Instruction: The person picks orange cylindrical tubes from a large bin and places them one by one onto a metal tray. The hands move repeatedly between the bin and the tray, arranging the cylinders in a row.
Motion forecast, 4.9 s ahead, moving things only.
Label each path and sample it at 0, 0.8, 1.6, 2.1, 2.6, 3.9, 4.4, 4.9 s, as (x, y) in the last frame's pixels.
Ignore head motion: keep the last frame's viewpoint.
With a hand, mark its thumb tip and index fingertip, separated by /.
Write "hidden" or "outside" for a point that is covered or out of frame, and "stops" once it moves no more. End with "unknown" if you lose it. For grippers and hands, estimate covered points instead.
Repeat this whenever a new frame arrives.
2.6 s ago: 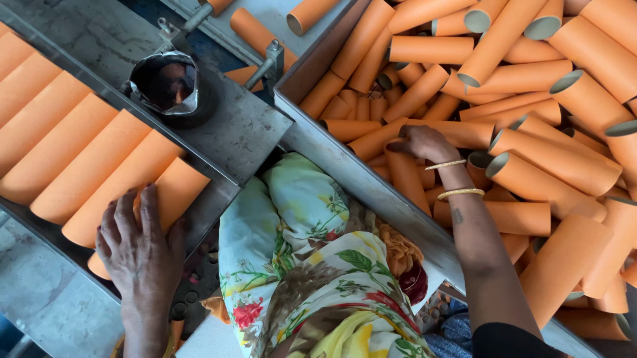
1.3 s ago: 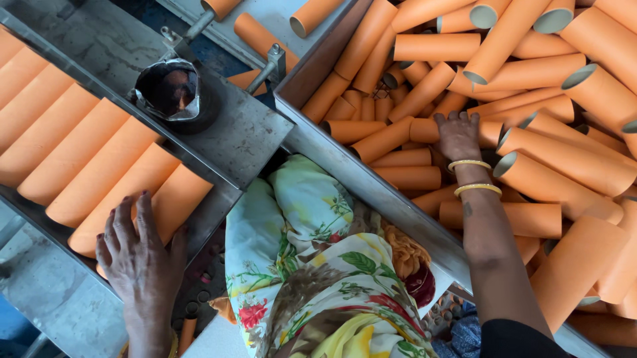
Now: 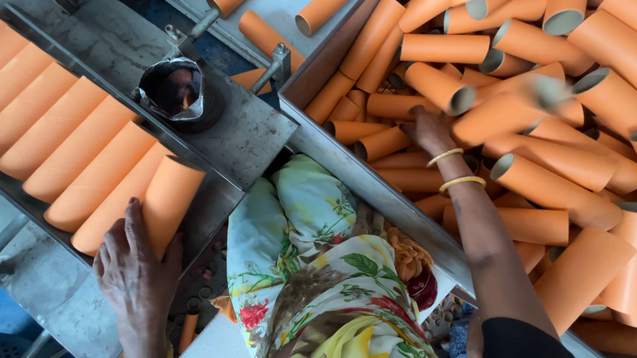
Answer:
orange cardboard tube: (167, 204) (20, 157) stops
orange cardboard tube: hidden (442, 82) (173, 216) (128, 218) (11, 195) stops
orange cardboard tube: hidden hidden (453, 139) (444, 63) (233, 205) (72, 227) stops
orange cardboard tube: hidden hidden hidden hidden hidden (247, 212) (166, 226) (153, 223)
left hand: (181, 238)/(131, 199) (237, 239)/(189, 199) (184, 240)/(139, 203) (209, 228)/(166, 193) (233, 234)/(199, 189) (249, 238)/(212, 194) (184, 245)/(143, 216) (181, 241)/(142, 214)
right hand: (399, 127)/(412, 109) (433, 96)/(437, 84) (462, 109)/(486, 87) (455, 72)/(447, 59) (351, 128)/(350, 101) (314, 217)/(304, 200) (382, 26)/(400, 2) (370, 109)/(357, 89)

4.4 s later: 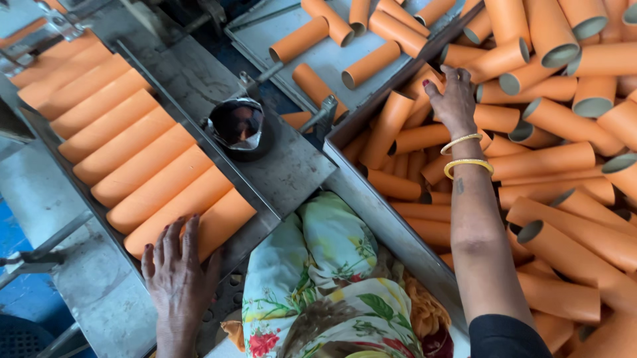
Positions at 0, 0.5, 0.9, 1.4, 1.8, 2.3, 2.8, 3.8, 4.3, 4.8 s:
orange cardboard tube: (212, 229) (201, 225) (170, 224) (135, 168) stops
orange cardboard tube: hidden (397, 138) (424, 132) (338, 290) (260, 243) (153, 191) stops
orange cardboard tube: hidden hidden (456, 104) (310, 233) (373, 206) (387, 220) (234, 233) (183, 201) (134, 159) (134, 159)
orange cardboard tube: hidden hidden hidden hidden hidden hidden hidden (422, 189) (384, 196) (328, 286)
orange cardboard tube: hidden hidden hidden hidden hidden hidden (396, 171) (420, 163) (403, 147) (316, 219)
left hand: (219, 250)/(191, 217) (217, 246)/(190, 215) (229, 254)/(205, 223) (315, 282)/(314, 252) (253, 266)/(247, 220) (274, 268)/(247, 223) (242, 254)/(226, 202) (207, 233)/(179, 199) (304, 263)/(287, 232) (304, 273)/(292, 243)
right hand: (424, 83)/(442, 64) (404, 153)/(393, 134) (466, 137)/(458, 117) (357, 262)/(344, 255) (415, 246)/(413, 232) (427, 256)/(420, 249) (399, 202)/(394, 182) (441, 184)/(443, 175) (428, 196)/(444, 190) (353, 262)/(358, 252)

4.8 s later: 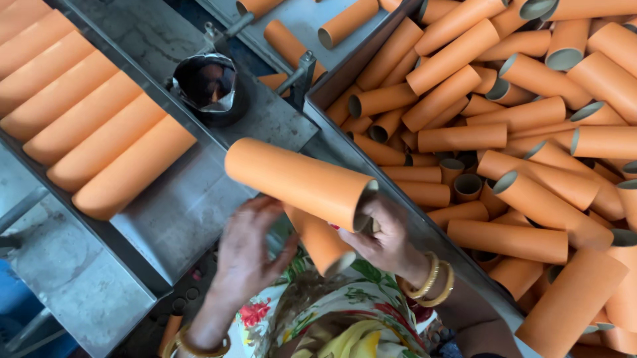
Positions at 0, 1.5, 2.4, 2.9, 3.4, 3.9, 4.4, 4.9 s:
orange cardboard tube: (318, 239) (105, 171) (120, 144) stops
orange cardboard tube: (301, 184) (196, 191) (176, 170) (168, 170) (114, 153) stops
orange cardboard tube: hidden hidden (499, 75) (461, 72) (271, 98) (169, 151) (165, 150) (128, 152)
orange cardboard tube: hidden hidden (455, 116) (459, 100) (277, 156) (199, 187) (198, 186) (169, 172)
orange cardboard tube: hidden hidden hidden hidden hidden (384, 108) (394, 108) (435, 67)
left hand: (291, 242)/(276, 211) (186, 195)/(145, 161) (175, 203)/(137, 178) (168, 198)/(128, 171) (175, 213)/(120, 178) (211, 211)/(165, 157) (208, 214)/(166, 163) (173, 204)/(138, 158)
right hand: (340, 226)/(344, 215) (257, 175)/(244, 164) (462, 123)/(494, 106) (470, 106)/(479, 98) (353, 129)/(353, 116) (265, 150)/(255, 123) (377, 112)/(359, 95) (451, 76)/(471, 74)

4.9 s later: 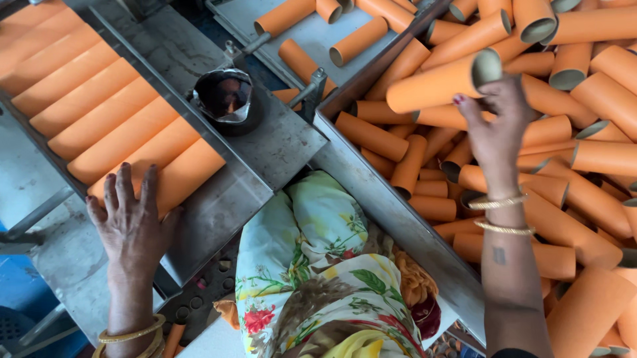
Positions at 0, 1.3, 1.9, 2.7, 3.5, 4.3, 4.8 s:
orange cardboard tube: (146, 160) (156, 130) (156, 130) (156, 130) hidden hidden hidden
orange cardboard tube: (182, 179) (164, 148) (164, 148) (164, 148) (164, 148) hidden hidden
orange cardboard tube: (444, 83) (189, 181) (145, 153) stops
orange cardboard tube: (386, 112) (402, 120) (271, 222) (187, 179) (113, 136) stops
orange cardboard tube: hidden hidden hidden (433, 145) (224, 203) (180, 188) (177, 188)
orange cardboard tube: hidden (449, 83) (449, 83) (449, 83) (449, 83) (434, 89) (437, 63)
left hand: (183, 210)/(153, 165) (202, 215)/(168, 173) (275, 248)/(264, 196) (200, 210)/(166, 173) (230, 231)/(202, 182) (190, 217)/(157, 184) (201, 220)/(163, 190)
right hand: (459, 92)/(479, 90) (414, 139)/(435, 108) (369, 195)/(364, 152) (459, 150)/(449, 131) (435, 103)/(444, 86) (456, 96)/(471, 85) (473, 95)/(491, 89)

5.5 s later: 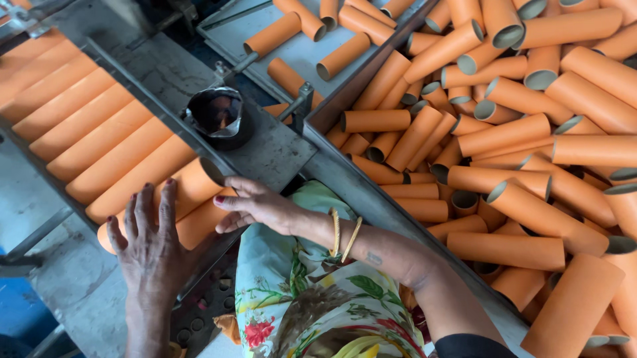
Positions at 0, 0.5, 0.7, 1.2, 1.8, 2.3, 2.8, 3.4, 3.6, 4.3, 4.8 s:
orange cardboard tube: (167, 202) (167, 195) (167, 193) (158, 193) (140, 181) (126, 166) (126, 166) (126, 166) (126, 166) hidden hidden
orange cardboard tube: (204, 220) (201, 216) (202, 214) (198, 210) (177, 197) (177, 200) (147, 182) (147, 182) (147, 182) hidden hidden
orange cardboard tube: (414, 138) (414, 138) (414, 138) (414, 133) (415, 137) (359, 96) (167, 211) (178, 188) (176, 190) (162, 166) (162, 166)
orange cardboard tube: hidden hidden hidden hidden (427, 150) (354, 128) (201, 227) (207, 203) (204, 205) (180, 185) (188, 181)
orange cardboard tube: (375, 121) (375, 121) (375, 121) (375, 121) (375, 121) (375, 121) (375, 121) (380, 114) (382, 113) (366, 104) (218, 199)
left hand: (215, 236)/(170, 182) (215, 232)/(174, 187) (216, 231)/(174, 187) (217, 225)/(174, 190) (201, 219)/(162, 194) (191, 222)/(155, 200) (228, 241)/(176, 194) (217, 229)/(175, 192) (214, 227)/(173, 195) (247, 233)/(204, 194) (215, 233)/(190, 195)
right hand: (220, 200)/(210, 186) (365, 101)/(365, 87) (420, 109)/(436, 85) (420, 126)/(439, 103) (424, 132)/(437, 118) (420, 102)/(417, 106) (230, 195)/(223, 183) (399, 108)/(410, 90) (396, 124)/(416, 94) (389, 153)/(391, 131) (544, 243)/(580, 215)

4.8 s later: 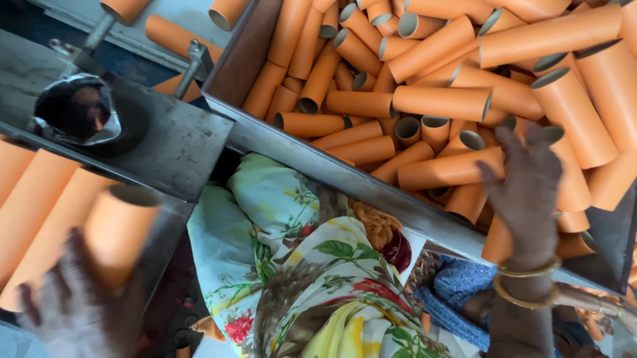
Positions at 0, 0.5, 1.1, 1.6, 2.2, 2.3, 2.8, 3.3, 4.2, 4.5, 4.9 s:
orange cardboard tube: (117, 237) (113, 236) (17, 236) (17, 236) (17, 236) (17, 236) (17, 236) hidden hidden hidden hidden
orange cardboard tube: (503, 234) (505, 174) (190, 234) (117, 242) (44, 254) stops
orange cardboard tube: (448, 170) (448, 170) (448, 170) (448, 170) (422, 154) (398, 158) (159, 250) (110, 240) (45, 253) stops
orange cardboard tube: hidden hidden hidden hidden hidden hidden (341, 144) (349, 142) (246, 238) (115, 246) (111, 243)
left hand: (137, 269)/(76, 243) (146, 263)/(84, 238) (200, 262)/(151, 229) (121, 280)/(84, 266) (223, 258)/(187, 225) (267, 265)/(233, 225) (186, 261)/(136, 222) (136, 259)/(75, 241) (253, 259)/(230, 212) (136, 270)/(70, 250) (131, 269)/(74, 260)
right hand: (476, 165)/(502, 130) (480, 164)/(557, 124) (403, 160)/(424, 123) (479, 131)/(495, 99) (464, 120)/(457, 90) (443, 153)/(434, 138) (342, 133)/(337, 99) (357, 135)/(357, 123) (316, 242)/(295, 238) (396, 111)/(401, 79) (416, 132)/(419, 112)

